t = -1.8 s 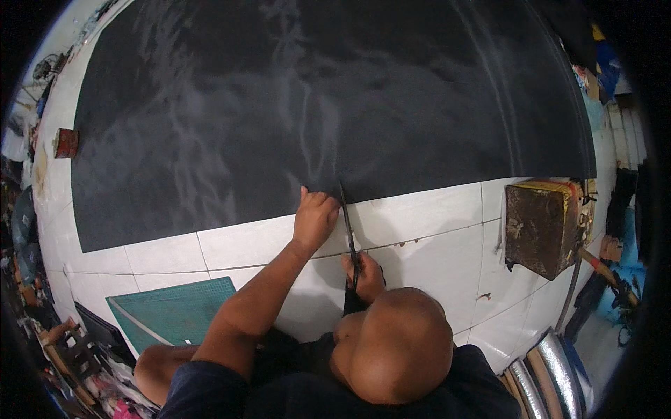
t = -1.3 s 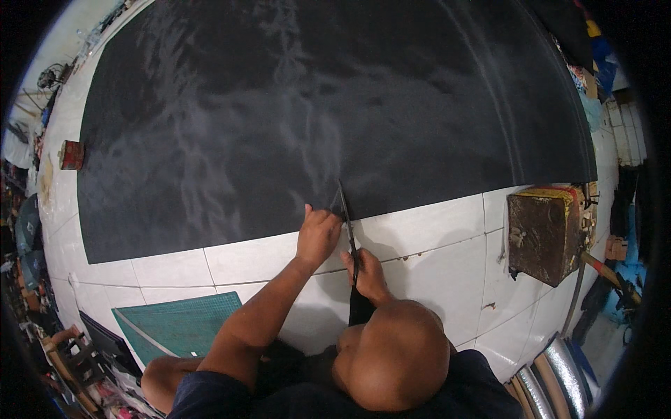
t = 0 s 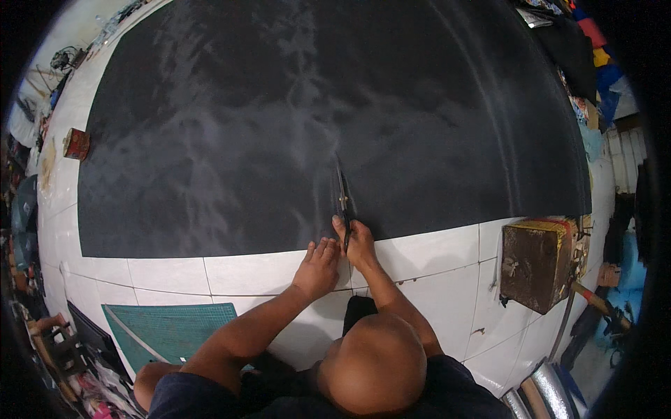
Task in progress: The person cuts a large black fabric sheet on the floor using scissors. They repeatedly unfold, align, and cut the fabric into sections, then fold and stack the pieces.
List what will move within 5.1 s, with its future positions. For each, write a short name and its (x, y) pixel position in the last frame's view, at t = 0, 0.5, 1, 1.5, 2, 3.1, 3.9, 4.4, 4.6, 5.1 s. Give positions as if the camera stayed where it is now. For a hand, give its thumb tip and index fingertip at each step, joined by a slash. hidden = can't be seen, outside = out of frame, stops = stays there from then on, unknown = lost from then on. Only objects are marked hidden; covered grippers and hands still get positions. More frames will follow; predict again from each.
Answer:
black-handled scissors: (344, 202) (341, 169) (333, 127) (329, 97) (325, 68) (324, 52) (317, 29) (312, 9) outside outside
left hand: (334, 270)/(336, 247) (335, 272)/(338, 246) (335, 278)/(338, 251) (334, 280)/(337, 254) (334, 283)/(341, 256) (329, 105)/(311, 87) (330, 118)/(311, 103) (329, 125)/(310, 109) (332, 124)/(313, 106) (297, 9)/(287, 1)
right hand: (336, 220)/(343, 237) (332, 182)/(341, 203) (324, 139)/(336, 161) (320, 106)/(330, 126) (317, 73)/(323, 92) (315, 61)/(322, 76) (309, 34)/(317, 48) (304, 12)/(312, 24) (305, 3)/(312, 13) (303, 2)/(309, 12)

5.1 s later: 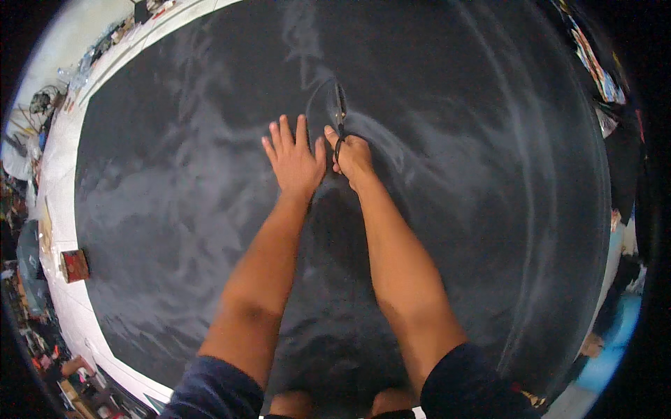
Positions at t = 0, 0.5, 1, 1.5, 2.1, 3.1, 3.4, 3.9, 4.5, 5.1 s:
black-handled scissors: (341, 116) (339, 92) (327, 28) outside outside (437, 279) (471, 368) outside hidden hidden
large black fabric sheet: (435, 189) (435, 189) (435, 189) (435, 189) (435, 189) (435, 189) (435, 189) (435, 189) (435, 189) (484, 310)
left hand: (322, 147)/(303, 124) (325, 153)/(308, 131) (326, 162)/(308, 140) (327, 171)/(310, 148) (329, 172)/(312, 149) (315, 152)/(292, 128) (308, 392)/(307, 383) outside outside outside
right hand: (331, 129)/(340, 151) (334, 126)/(339, 152) (328, 73)/(338, 94) (323, 32)/(332, 50) (324, 3)/(332, 17) (418, 288)/(440, 282) (438, 341)/(453, 333) (389, 416)/(394, 415) (385, 408)/(393, 396) (393, 395)/(397, 388)

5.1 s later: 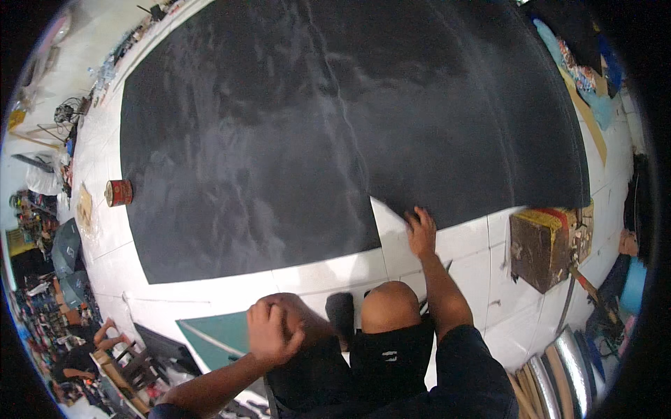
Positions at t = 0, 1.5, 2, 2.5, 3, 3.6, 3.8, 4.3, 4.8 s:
large black fabric sheet: (451, 100) hidden hidden outside (84, 22) (45, 92) (40, 133) (61, 166) (122, 160)

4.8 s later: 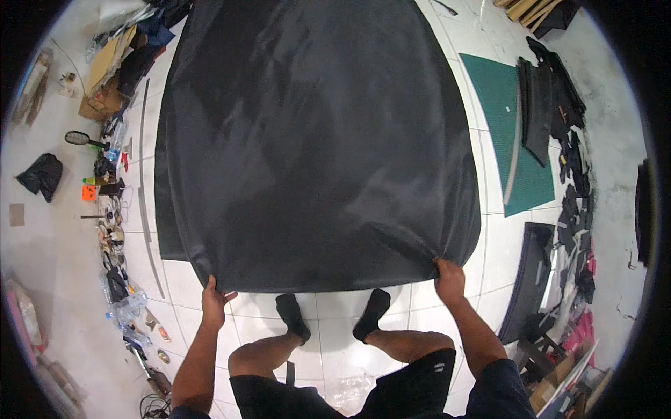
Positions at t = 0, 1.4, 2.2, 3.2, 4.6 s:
large black fabric sheet: (320, 131) (264, 149) (305, 125) (262, 144) (356, 153)
red tin can: (343, 251) (343, 251) (343, 251) (339, 249) (335, 297)
left hand: (211, 276)/(224, 272) (182, 265)/(174, 263) (209, 233)/(211, 236) (249, 235)/(257, 232) (241, 246)/(242, 251)
right hand: (443, 275)/(439, 262) (470, 243)/(478, 234) (416, 233)/(413, 223) (343, 262)/(350, 251) (420, 252)/(421, 253)

